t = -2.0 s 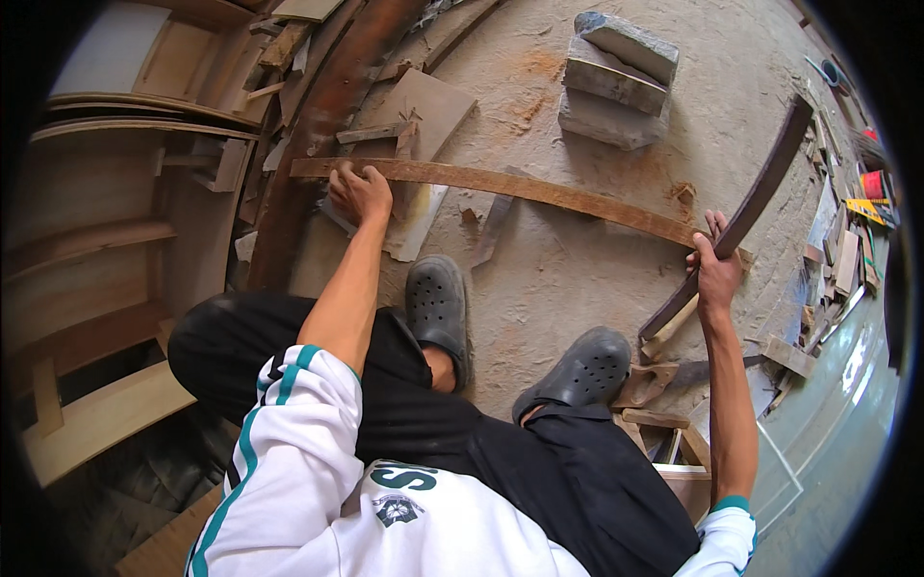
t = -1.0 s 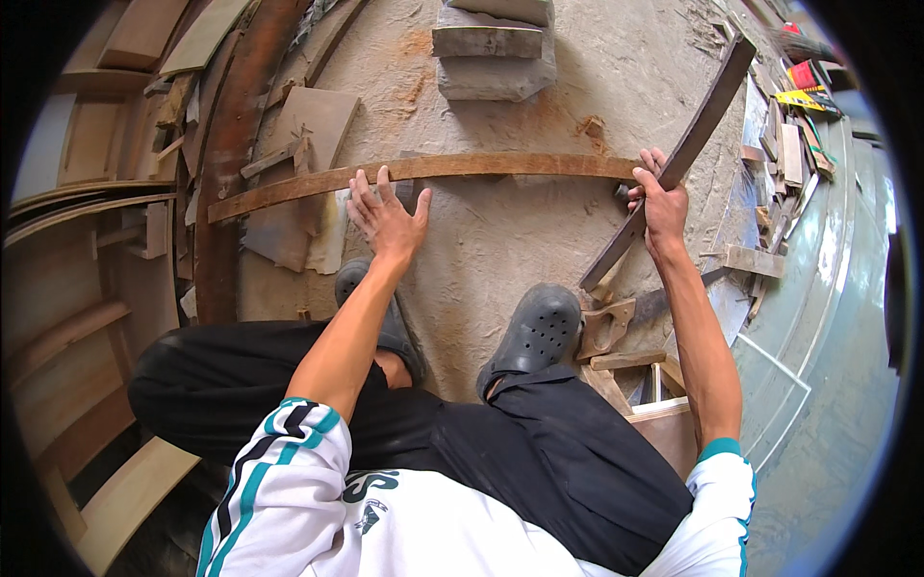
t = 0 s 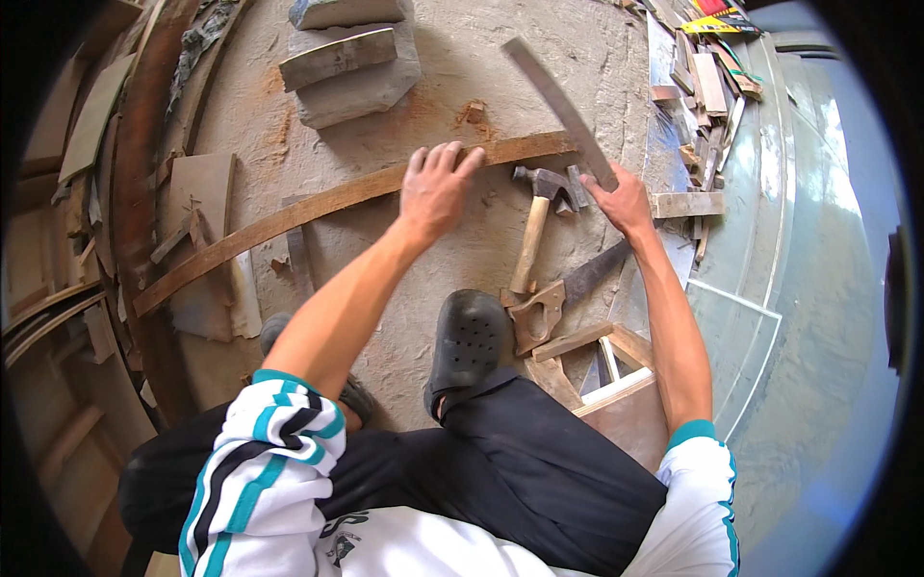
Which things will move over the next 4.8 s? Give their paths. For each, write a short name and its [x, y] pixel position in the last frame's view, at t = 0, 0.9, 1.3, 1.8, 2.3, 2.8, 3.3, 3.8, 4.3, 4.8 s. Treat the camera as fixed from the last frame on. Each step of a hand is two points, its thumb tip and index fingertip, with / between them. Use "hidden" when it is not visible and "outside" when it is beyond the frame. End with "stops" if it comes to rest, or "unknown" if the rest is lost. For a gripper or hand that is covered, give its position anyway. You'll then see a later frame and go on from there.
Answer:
long brown wooden plank: [361, 189] [297, 241] [296, 251] stops
shorter grey-brown wooden strip: [599, 166] [593, 176] [524, 194] [497, 192] [480, 199] stops
left hand: [470, 187]/[475, 148] [388, 230]/[386, 191] [355, 249]/[351, 211] [360, 255]/[338, 226] [358, 242]/[340, 224] [357, 243]/[340, 223] stops
right hand: [580, 178]/[595, 162] [593, 193]/[602, 162] [522, 216]/[520, 158] [506, 214]/[493, 154] [497, 217]/[480, 170] [497, 209]/[479, 166] [497, 209]/[476, 167] [497, 210]/[477, 167] [500, 210]/[474, 169] [513, 206]/[493, 156]

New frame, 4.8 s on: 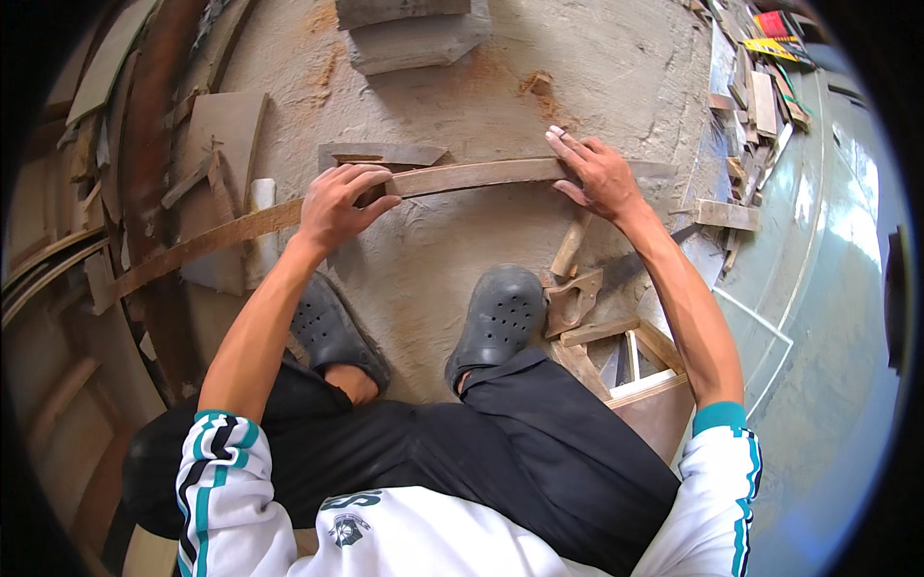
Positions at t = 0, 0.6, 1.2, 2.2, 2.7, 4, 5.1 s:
long brown wooden plank: [325, 203] [342, 199] [366, 195] [362, 197] [343, 201] [322, 207] [324, 206]
left hand: [396, 200]/[386, 176] [443, 184]/[421, 159] [510, 194]/[487, 163] [506, 194]/[481, 164] [501, 195]/[477, 168] [507, 198]/[486, 170] [502, 196]/[486, 171]
right hand: [562, 185]/[550, 131] [568, 183]/[544, 132] [580, 193]/[602, 127] [585, 189]/[580, 129] [589, 187]/[579, 134] stops

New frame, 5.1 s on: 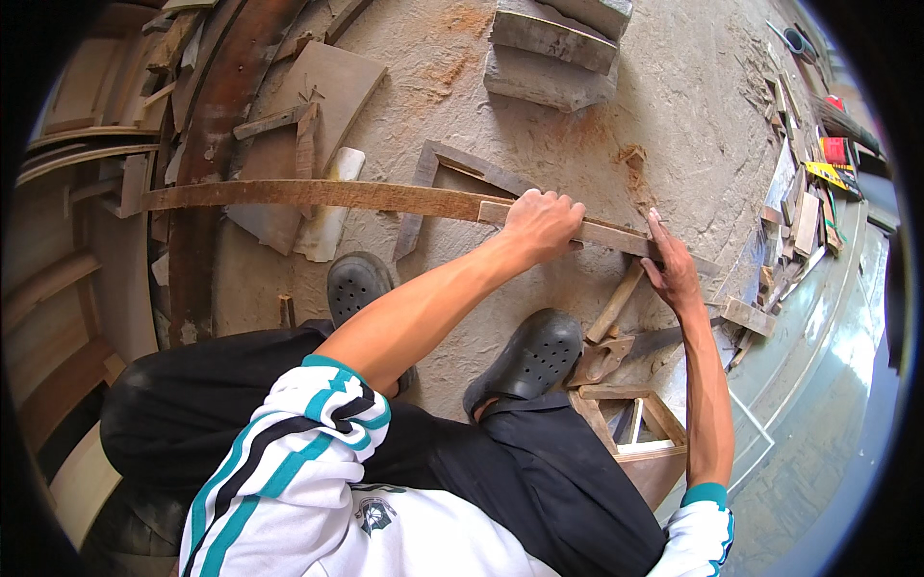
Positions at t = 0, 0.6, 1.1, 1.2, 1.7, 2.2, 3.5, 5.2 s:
long brown wooden plank: [404, 198] [426, 201] [444, 202] [446, 202] [450, 202] [451, 202] [452, 203] [459, 202]
shorter grey-brown wooden strip: [606, 237] [607, 239] [607, 236] [609, 236] [603, 233] [603, 235] [609, 239] [678, 271]
left hand: [573, 246]/[566, 219] [572, 247]/[560, 214] [567, 248]/[556, 208] [567, 247]/[555, 208] [559, 243]/[548, 210] [559, 242]/[548, 210] [558, 243]/[547, 213] [604, 242]/[573, 215]
right hand: [647, 264]/[652, 214] [639, 261]/[650, 212] [630, 255]/[640, 210] [634, 245]/[644, 208] [642, 218]/[638, 211] [633, 225]/[626, 218] [626, 226]/[628, 220] [694, 257]/[688, 253]

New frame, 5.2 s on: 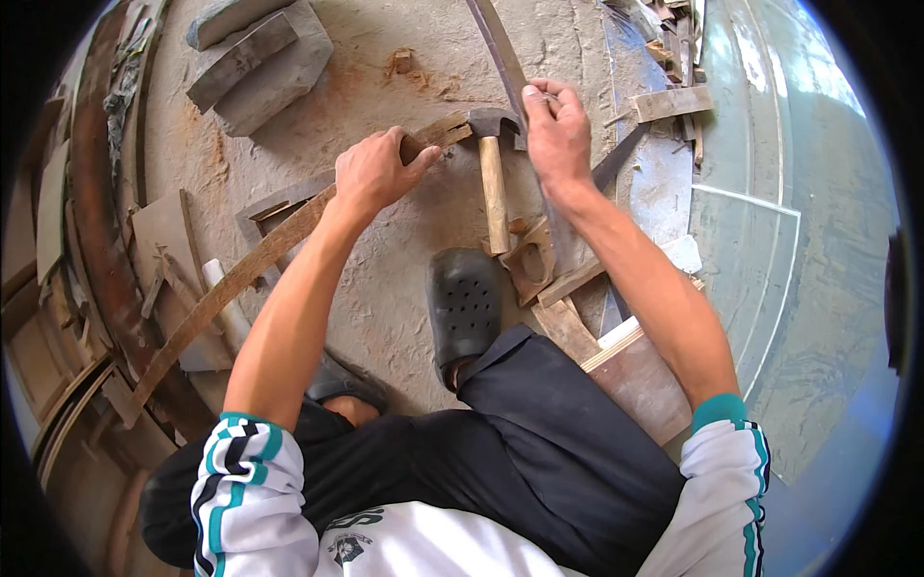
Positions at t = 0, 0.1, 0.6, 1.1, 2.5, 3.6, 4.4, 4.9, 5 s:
long brown wooden plank: [289, 234] [285, 235] [275, 237] [270, 237] [274, 229] [279, 219] [281, 224] stops
shorter grey-brown wooden strip: [528, 115] [500, 123] [445, 176] [448, 167] [446, 164] stops
left hand: [437, 152]/[398, 153] [432, 149]/[393, 156] [421, 114]/[400, 139] [432, 129]/[414, 131] [433, 129]/[408, 147] [426, 129]/[405, 148] [428, 131]/[400, 151] stops
right hand: [528, 89]/[527, 90] [500, 101]/[502, 102] [457, 192]/[461, 173] [456, 194]/[466, 165] [455, 194]/[467, 167] [454, 188]/[466, 166] [447, 118]/[449, 128] [442, 122]/[444, 133] [443, 127]/[445, 135]

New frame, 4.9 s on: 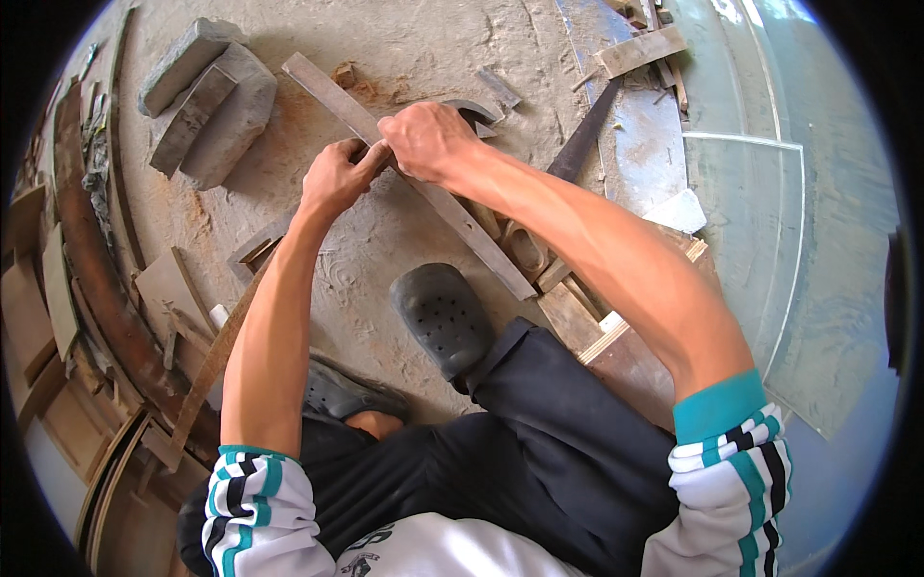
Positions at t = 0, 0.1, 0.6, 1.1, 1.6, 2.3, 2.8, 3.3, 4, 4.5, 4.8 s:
shorter grey-brown wooden strip: [410, 170] [411, 170] [408, 166] [409, 165] [408, 166] [399, 164] [400, 166] [489, 21] [446, 33] [440, 25] [440, 25]
left hand: [386, 144]/[365, 170] [389, 144]/[368, 170] [395, 143]/[372, 169] [393, 142]/[372, 170] [392, 145]/[371, 168] [385, 139]/[376, 146] [357, 163]/[346, 154] [384, 180]/[347, 159] [319, 234]/[285, 222] [357, 209]/[320, 191] [350, 215]/[314, 197]
right hand: [399, 132]/[405, 142] [401, 137]/[407, 143] [431, 150]/[437, 151] [405, 120]/[403, 121] [397, 132]/[401, 132] [437, 166]/[434, 155] [423, 207]/[428, 166] [484, 19]/outside [436, 40]/[435, 45] [586, 3]/[582, 9] [555, 9]/[554, 15]

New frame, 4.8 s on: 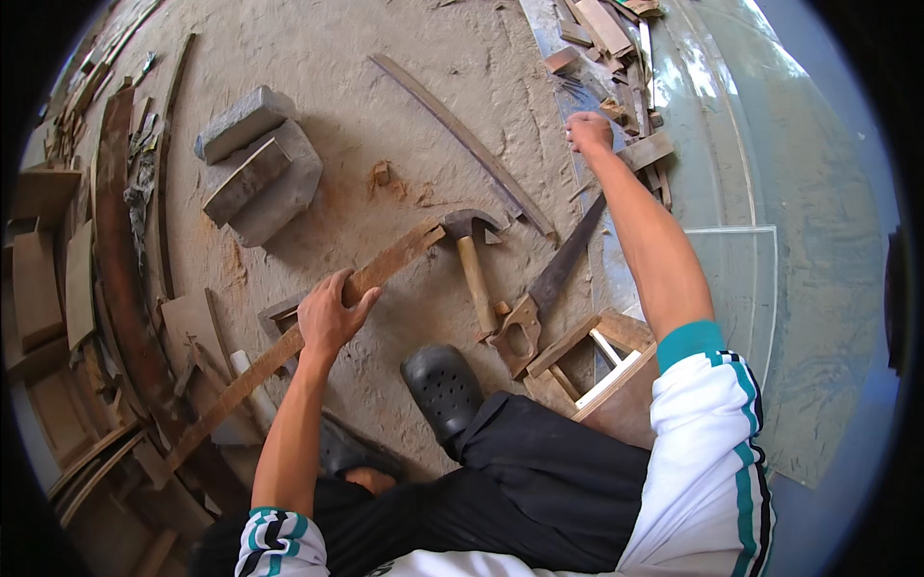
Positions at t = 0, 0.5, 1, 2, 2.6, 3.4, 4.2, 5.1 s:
long brown wooden plank: [296, 339] [293, 340] [282, 350] [259, 331] [204, 323] [215, 349] [217, 262] [290, 314]
claw hammer with wooden handle: [471, 265] [471, 265] [461, 283] [442, 183] [380, 163] [471, 215] stops
hand saw with wooden handle: [550, 280] [550, 280] [550, 280] [550, 280] [550, 280] [550, 280] [553, 267] [736, 465]
left hand: [378, 293]/[347, 271] [365, 312]/[338, 286] [348, 325]/[315, 314] [312, 302]/[280, 302] [251, 262]/[221, 275] [253, 317]/[224, 328] [304, 241]/[265, 228] [357, 319]/[315, 295]
right hand: [569, 118]/[568, 122] [481, 219]/[501, 202] [471, 257]/[488, 194] [462, 172]/[458, 124] [348, 137]/[357, 125] [424, 154]/[442, 153] [500, 326]/[518, 315] [691, 446]/[707, 462]

